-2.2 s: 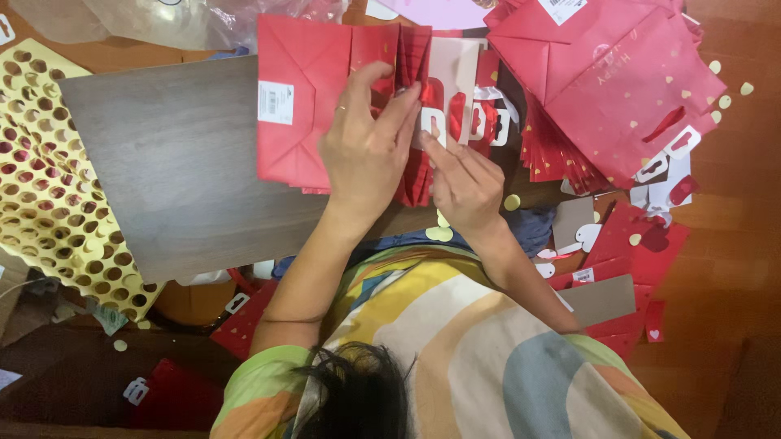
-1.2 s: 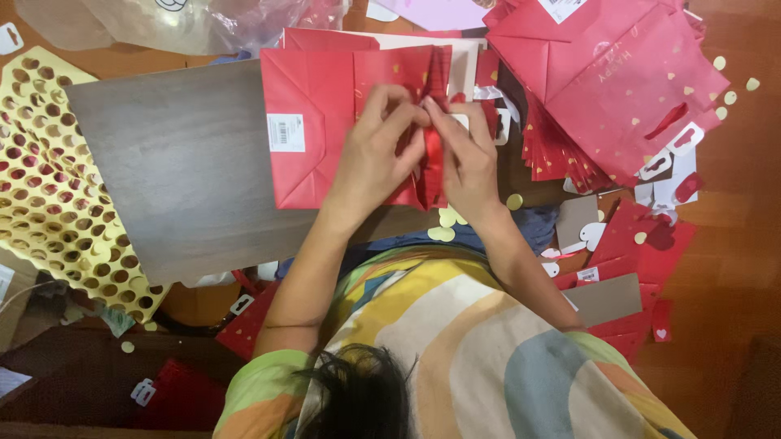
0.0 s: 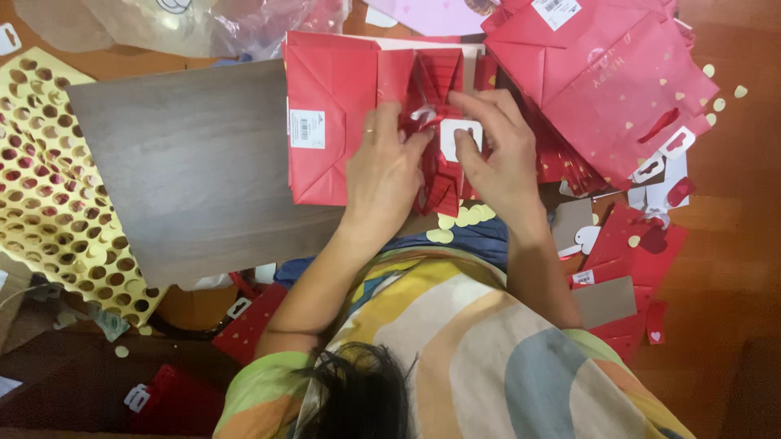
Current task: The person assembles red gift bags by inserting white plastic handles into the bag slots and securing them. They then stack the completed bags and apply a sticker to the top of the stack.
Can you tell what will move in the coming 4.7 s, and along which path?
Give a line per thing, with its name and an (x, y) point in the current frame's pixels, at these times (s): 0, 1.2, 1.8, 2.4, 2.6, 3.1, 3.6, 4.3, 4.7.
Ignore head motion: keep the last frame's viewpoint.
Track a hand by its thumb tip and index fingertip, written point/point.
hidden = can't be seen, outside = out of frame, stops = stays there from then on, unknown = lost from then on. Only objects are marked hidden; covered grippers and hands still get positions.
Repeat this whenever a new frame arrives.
red heart gift bag with white ribbon: (366, 116) (610, 72) (611, 64) stops
cream and red backpack-print gift bag: (409, 44) (376, 113) (365, 114) (367, 107) (368, 103) (368, 102) (362, 106) stops
left hand: (411, 158)/(428, 129) (470, 153)/(457, 96) (424, 133)/(414, 91) (420, 127)/(415, 106) (421, 126)/(418, 106) (426, 129)/(423, 106) (414, 134)/(411, 115) (412, 138)/(395, 115) (412, 129)/(408, 98)
right hand: (463, 131)/(457, 92) (665, 137)/(770, 112) (658, 162)/(658, 119) (467, 96)/(469, 67) (461, 93)/(467, 85) (457, 96)/(464, 94) (429, 132)/(433, 118) (479, 118)/(482, 96) (447, 147)/(478, 93)

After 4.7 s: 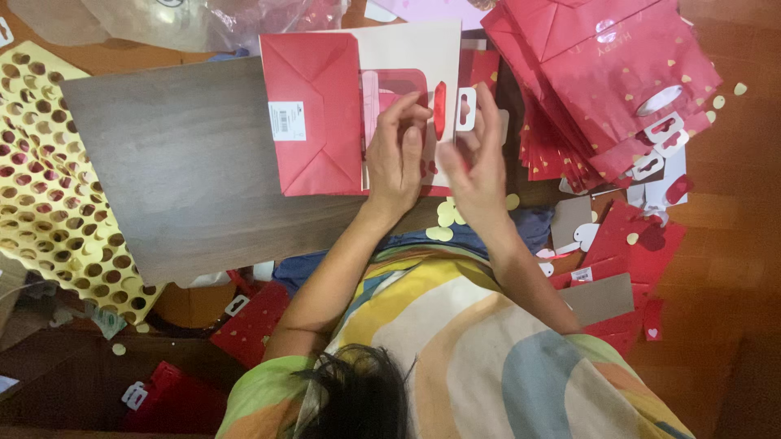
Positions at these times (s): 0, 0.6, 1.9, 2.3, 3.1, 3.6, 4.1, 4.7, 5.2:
cream and red backpack-print gift bag: (362, 110) (630, 67) (620, 73) (620, 73) (620, 73) (620, 73) (620, 73) (620, 73) hidden
red heart gift bag with red ribbon: hidden (404, 116) (392, 112) (388, 111) (392, 111) (390, 112) (384, 111) (384, 113) (572, 76)
left hand: (414, 129)/(411, 98) (447, 138)/(455, 126) (435, 138)/(424, 104) (432, 133)/(422, 102) (445, 149)/(449, 121) (442, 147)/(445, 120) (457, 145)/(457, 116) (467, 158)/(450, 112) (445, 159)/(446, 147)
right hand: (449, 147)/(480, 93) (699, 134)/(769, 93) (462, 105)/(468, 94) (483, 91)/(485, 91) (455, 159)/(458, 153) (478, 147)/(463, 108) (488, 136)/(476, 133) (469, 144)/(485, 112) (661, 135)/(707, 120)

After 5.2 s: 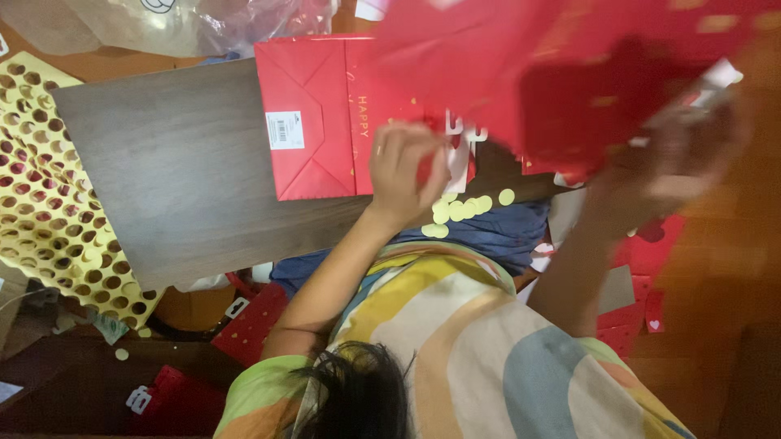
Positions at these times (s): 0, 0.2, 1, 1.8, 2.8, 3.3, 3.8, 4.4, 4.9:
red heart gift bag with red ribbon: (567, 67) (633, 68) (642, 75) (642, 75) (642, 75) (642, 75) (642, 75) (642, 75) hidden
red heart gift bag with red ribbon: (351, 116) (356, 117) (353, 112) (349, 113) (335, 121) (349, 122) (632, 78) (607, 60) (619, 74)
cream and red backpack-print gift bag: hidden (463, 69) (463, 69) (463, 69) (463, 69) (463, 69) (390, 112) (392, 109) (368, 104)
left hand: (440, 155)/(440, 143) (460, 138)/(456, 109) (421, 126)/(404, 93) (420, 125)/(407, 101) (405, 135)/(389, 91) (438, 155)/(412, 102) (444, 136)/(450, 116) (476, 155)/(464, 97) (449, 150)/(429, 86)
right hand: (660, 125)/(708, 108) (751, 134)/(777, 114) (517, 137)/(521, 124) (434, 152)/(439, 142) (464, 104)/(462, 84) (432, 138)/(430, 110) (699, 119)/(759, 100) (562, 120)/(576, 91) (552, 129)/(576, 97)

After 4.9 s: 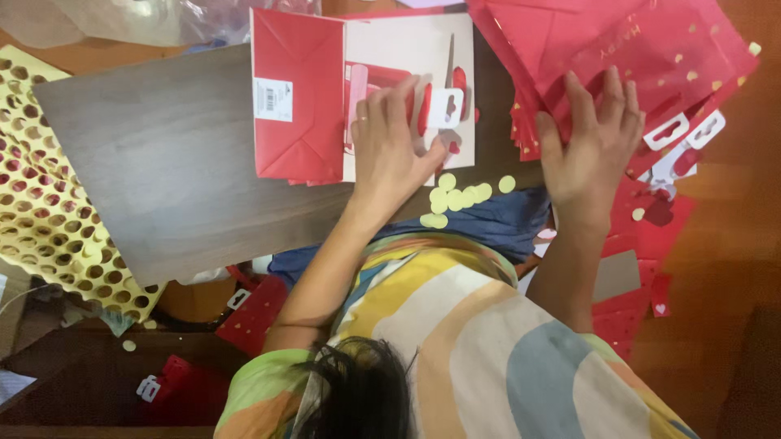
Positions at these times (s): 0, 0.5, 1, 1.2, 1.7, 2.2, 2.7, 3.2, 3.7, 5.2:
cream and red backpack-print gift bag: (350, 98) (356, 99) (351, 98) (351, 100) (344, 98) (361, 83) (371, 73) (390, 63) (620, 73) (606, 66)
cream and red backpack-print gift bag: (461, 55) (461, 55) (461, 55) (461, 55) (461, 55) (461, 55) (461, 55) (461, 55) (377, 104) (321, 95)
left hand: (440, 142)/(415, 76) (401, 129)/(388, 84) (400, 129)/(390, 88) (406, 134)/(397, 98) (396, 125)/(391, 89) (408, 137)/(407, 103) (419, 162)/(422, 118) (463, 171)/(462, 122) (471, 142)/(444, 86) (378, 124)/(366, 78)
right hand: (547, 116)/(572, 81) (465, 116)/(464, 106) (428, 122)/(432, 121) (434, 111)/(441, 113) (452, 120)/(453, 105) (437, 144)/(433, 135) (457, 107)/(460, 102) (490, 124)/(512, 94) (714, 128)/outside (404, 95)/(415, 54)

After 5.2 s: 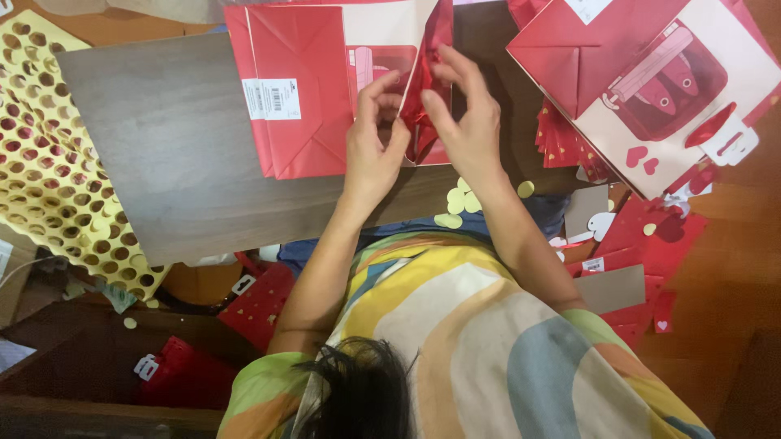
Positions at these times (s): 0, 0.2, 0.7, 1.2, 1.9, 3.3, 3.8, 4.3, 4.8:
cream and red backpack-print gift bag: (348, 88) (349, 87) (357, 90) (349, 87) (315, 98) (606, 68) stops
red heart gift bag with white ribbon: (248, 91) (248, 91) (248, 91) (248, 91) (401, 56) (337, 88) (338, 79) (344, 77) (345, 77)
left hand: (402, 121)/(394, 73) (403, 121)/(401, 81) (405, 117)/(406, 93) (401, 130)/(401, 96) (377, 125)/(371, 78) (441, 140)/(417, 81) (410, 131)/(386, 72) (392, 122)/(377, 82) (394, 124)/(384, 105)
right hand: (431, 93)/(445, 52) (439, 70)/(438, 59) (425, 126)/(422, 118) (433, 108)/(445, 99) (403, 163)/(399, 125) (626, 163)/(637, 135) (453, 118)/(450, 94) (416, 120)/(417, 113) (408, 145)/(405, 121)

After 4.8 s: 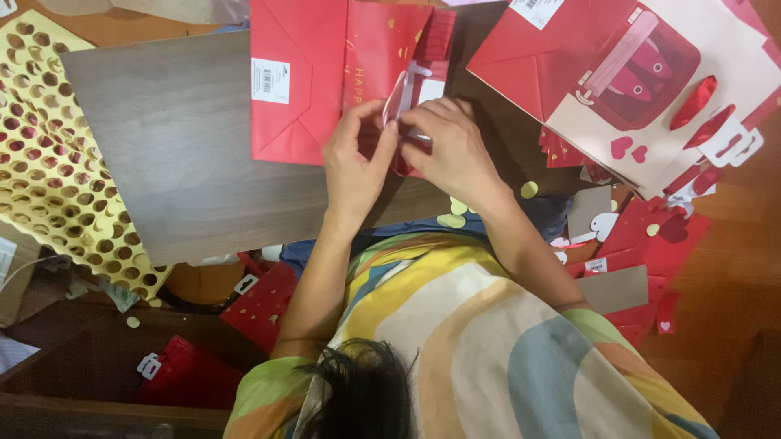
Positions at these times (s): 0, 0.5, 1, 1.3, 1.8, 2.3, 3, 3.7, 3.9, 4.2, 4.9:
red heart gift bag with white ribbon: (344, 80) (334, 86) (335, 87) (357, 84) (402, 119) (412, 105) (406, 100) (370, 82) (354, 75) (343, 106) (335, 119)
left hand: (393, 126)/(382, 108) (393, 149)/(389, 136) (349, 144)/(339, 136) (367, 138)/(360, 131) (417, 180)/(415, 168) (431, 163)/(424, 152) (398, 158)/(397, 127) (406, 176)/(402, 154) (400, 173)/(391, 162) (395, 191)/(381, 183) (383, 159)/(370, 159)
right hand: (407, 147)/(403, 123) (398, 148)/(384, 126) (457, 120)/(466, 82) (432, 171)/(427, 140) (466, 108)/(469, 83) (470, 172)/(469, 122) (443, 179)/(518, 99) (410, 186)/(435, 140) (406, 193)/(416, 163) (425, 181)/(475, 106) (425, 185)/(405, 162)

